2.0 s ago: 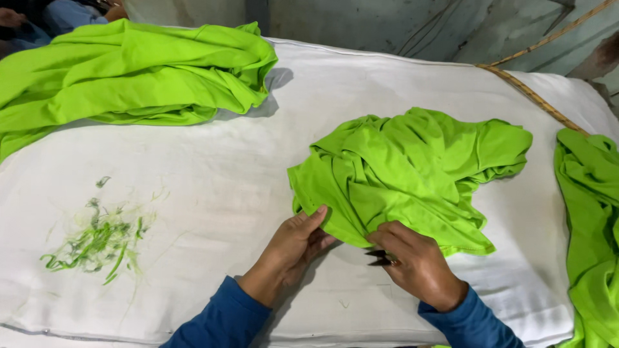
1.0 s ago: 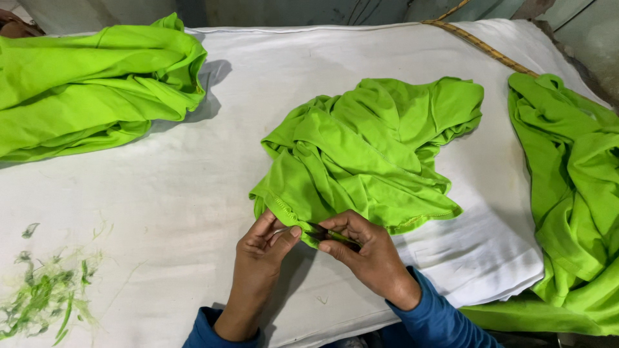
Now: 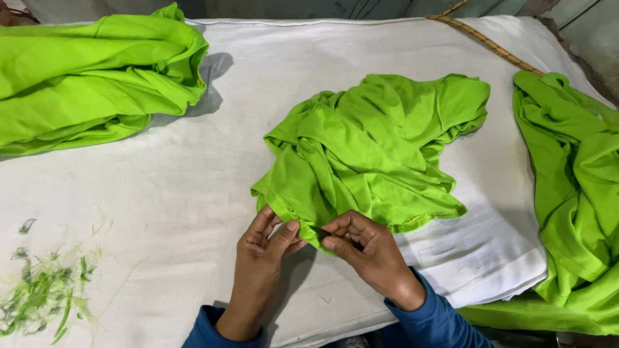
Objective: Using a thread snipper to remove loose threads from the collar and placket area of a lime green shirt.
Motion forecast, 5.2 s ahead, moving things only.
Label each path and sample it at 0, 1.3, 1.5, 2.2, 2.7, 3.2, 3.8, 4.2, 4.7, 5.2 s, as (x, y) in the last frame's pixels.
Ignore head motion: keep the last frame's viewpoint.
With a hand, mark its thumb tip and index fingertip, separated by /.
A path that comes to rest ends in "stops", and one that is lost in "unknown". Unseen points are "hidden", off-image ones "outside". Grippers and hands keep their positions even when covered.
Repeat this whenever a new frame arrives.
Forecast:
black thread snipper: (331, 235) (326, 231) (325, 230) (329, 233) (329, 230) (328, 228) (326, 226) (329, 224) (395, 218) (385, 231)
small green thread scrap: hidden hidden hidden (314, 220) (315, 218) (314, 214) (314, 214) (312, 215) (260, 211) (210, 219)
left hand: (296, 229)/(291, 205) (298, 232)/(284, 206) (302, 233)/(290, 206) (301, 232)/(282, 203) (306, 236)/(286, 206) (304, 228)/(290, 205) (308, 231)/(296, 205) (307, 231)/(295, 205) (260, 228)/(259, 206) (235, 230)/(239, 227)
right hand: (326, 248)/(325, 239) (319, 245)/(321, 231) (319, 242)/(320, 229) (320, 245)/(322, 231) (323, 241)/(324, 230) (322, 241)/(324, 227) (320, 237)/(325, 226) (319, 234)/(324, 227) (398, 231)/(398, 223) (384, 246)/(388, 229)

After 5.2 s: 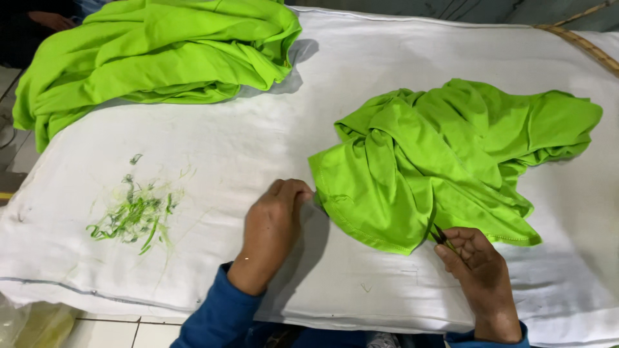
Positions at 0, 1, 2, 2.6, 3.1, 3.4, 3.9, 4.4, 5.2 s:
lime green shirt: (440, 162) (440, 162) (440, 162) (432, 163) (454, 196) (436, 205) (397, 219) (410, 161) (390, 167)
black thread snipper: (444, 241) (445, 246) (502, 251) (474, 266) (449, 279) (486, 226) (542, 144) outside (490, 104)
small green thread scrap: (285, 186) (197, 181) hidden hidden hidden hidden hidden hidden hidden
left hand: (302, 201)/(307, 199) (184, 188)/(182, 186) (319, 260)/(327, 251) (310, 214)/(299, 169) (467, 143)/(426, 117) (472, 186)/(472, 168) (315, 257)/(318, 216) (315, 106)/(317, 63) (367, 244)/(386, 213)
right hand: (439, 255)/(447, 240) (432, 257)/(442, 243) (505, 248)/(478, 240) (455, 159)/(472, 131) (456, 309)/(413, 296) (483, 169)/(496, 135) (511, 146)/(515, 128) (613, 59)/outside (410, 270)/(404, 266)

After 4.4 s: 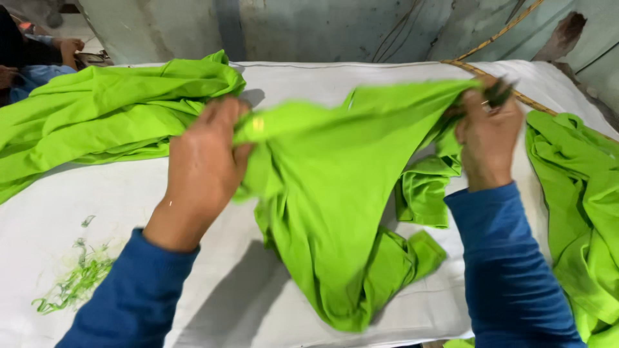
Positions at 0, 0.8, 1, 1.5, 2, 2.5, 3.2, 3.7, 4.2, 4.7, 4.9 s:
lime green shirt: (343, 189) (332, 196) (326, 209) (318, 218) (352, 186) (345, 202) (345, 202) (344, 206) (343, 207) (350, 190) (348, 188)
black thread snipper: (497, 94) (399, 134) (380, 142) (340, 158) (381, 196) (442, 252) (352, 264) (295, 287) (313, 267) (287, 241) (286, 241)
left hand: (249, 154)/(244, 120) (314, 270)/(327, 237) (315, 304)/(308, 284) (296, 300)/(281, 288) (238, 225)/(228, 242) (292, 268)/(298, 249) (220, 317)/(226, 307) (258, 313)/(254, 313) (253, 274)/(260, 278) (249, 231)/(257, 235) (250, 231)/(258, 234)
right hand: (469, 94)/(473, 93) (360, 288)/(356, 285) (372, 318)/(374, 324) (329, 178)/(340, 178) (438, 180)/(443, 164) (416, 248)/(414, 240) (338, 267)/(332, 255) (289, 293)/(277, 285) (292, 280)/(292, 266) (286, 255)/(283, 248) (284, 258)/(280, 251)

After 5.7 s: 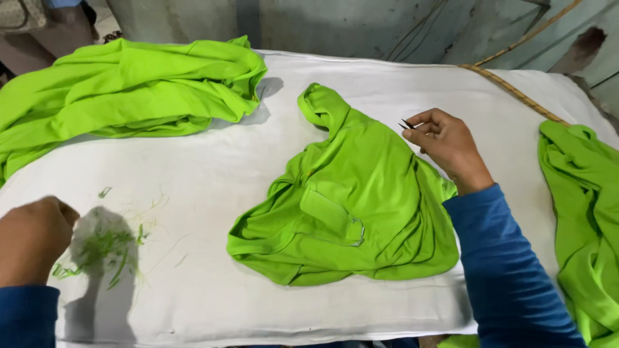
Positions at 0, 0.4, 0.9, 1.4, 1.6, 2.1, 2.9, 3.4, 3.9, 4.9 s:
lime green shirt: (353, 203) (340, 202) (363, 143) (359, 184) (359, 184) (355, 186) (351, 187) (352, 187) (336, 188) (356, 188)
black thread snipper: (410, 127) (419, 131) (429, 136) (438, 141) (383, 133) (375, 143) (376, 134) (356, 144) (401, 133) (369, 157)
left hand: (69, 223)/(67, 224) (286, 193)/(271, 165) (275, 59)/(292, 56) (312, 131)/(324, 115) (335, 148)/(339, 128) (352, 150)/(343, 140) (335, 140)/(339, 140) (337, 139)/(341, 140) (226, 162)/(226, 160) (312, 180)/(297, 183)
right hand: (406, 137)/(409, 131) (354, 150)/(371, 135) (438, 93)/(452, 91) (435, 151)/(432, 136) (368, 135)/(369, 133) (358, 152)/(357, 145) (361, 146)/(375, 125) (353, 151)/(354, 145) (389, 139)/(394, 132) (364, 169)/(363, 150)

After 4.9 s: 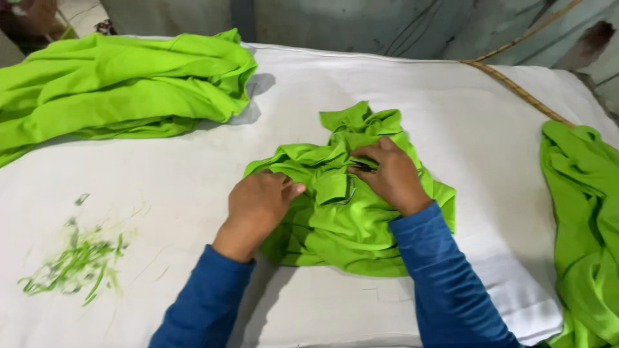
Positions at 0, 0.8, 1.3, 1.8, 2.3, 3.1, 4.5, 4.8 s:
black thread snipper: (362, 165) (376, 173) (385, 179) (379, 176) (394, 173) (374, 176) (360, 185) (360, 184)
left hand: (300, 191)/(286, 192) (284, 169)/(289, 148) (302, 163)/(297, 145) (351, 198)/(339, 175) (355, 191)/(354, 182) (345, 176)/(351, 178) (76, 242)/(71, 248) (33, 267)/(62, 257)
right hand: (357, 177)/(356, 157) (344, 169)/(350, 185) (366, 193)/(362, 189) (357, 184)/(354, 181) (370, 176)/(368, 176) (369, 189)/(370, 174) (341, 200)/(345, 192) (346, 196)/(348, 193)

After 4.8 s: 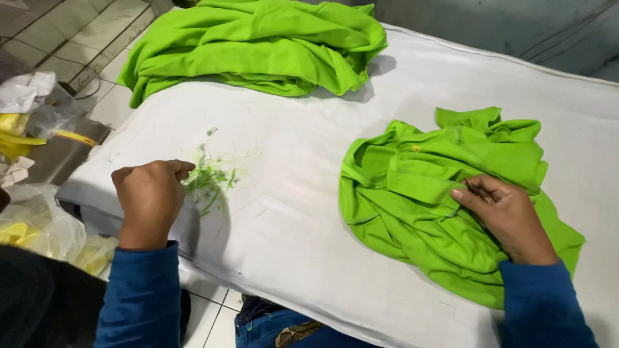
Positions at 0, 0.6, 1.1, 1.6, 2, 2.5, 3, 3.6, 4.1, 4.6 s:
lime green shirt: (450, 203) (458, 200) (461, 200) (465, 199) (465, 197) (464, 197) (448, 198) (448, 198) (459, 197) (460, 192)
black thread snipper: (476, 191) (495, 191) (494, 191) (500, 191) (468, 193) (458, 189) (473, 184) (455, 182) (433, 165) (456, 160)
left hand: (172, 176)/(190, 175) (452, 203)/(459, 191) (447, 198)/(446, 198) (440, 194)/(442, 197) (441, 194)/(441, 196) (446, 198)/(447, 199) (234, 178)/(228, 181) (365, 183)/(353, 179) (385, 170)/(383, 172) (416, 171)/(413, 152)
right hand: (455, 199)/(457, 197) (468, 198)/(464, 195) (466, 197)/(461, 193) (480, 199)/(503, 183) (470, 203)/(471, 191) (462, 200)/(461, 192) (471, 193)/(475, 186) (438, 178)/(448, 157) (418, 170)/(420, 162) (434, 157)/(431, 161)

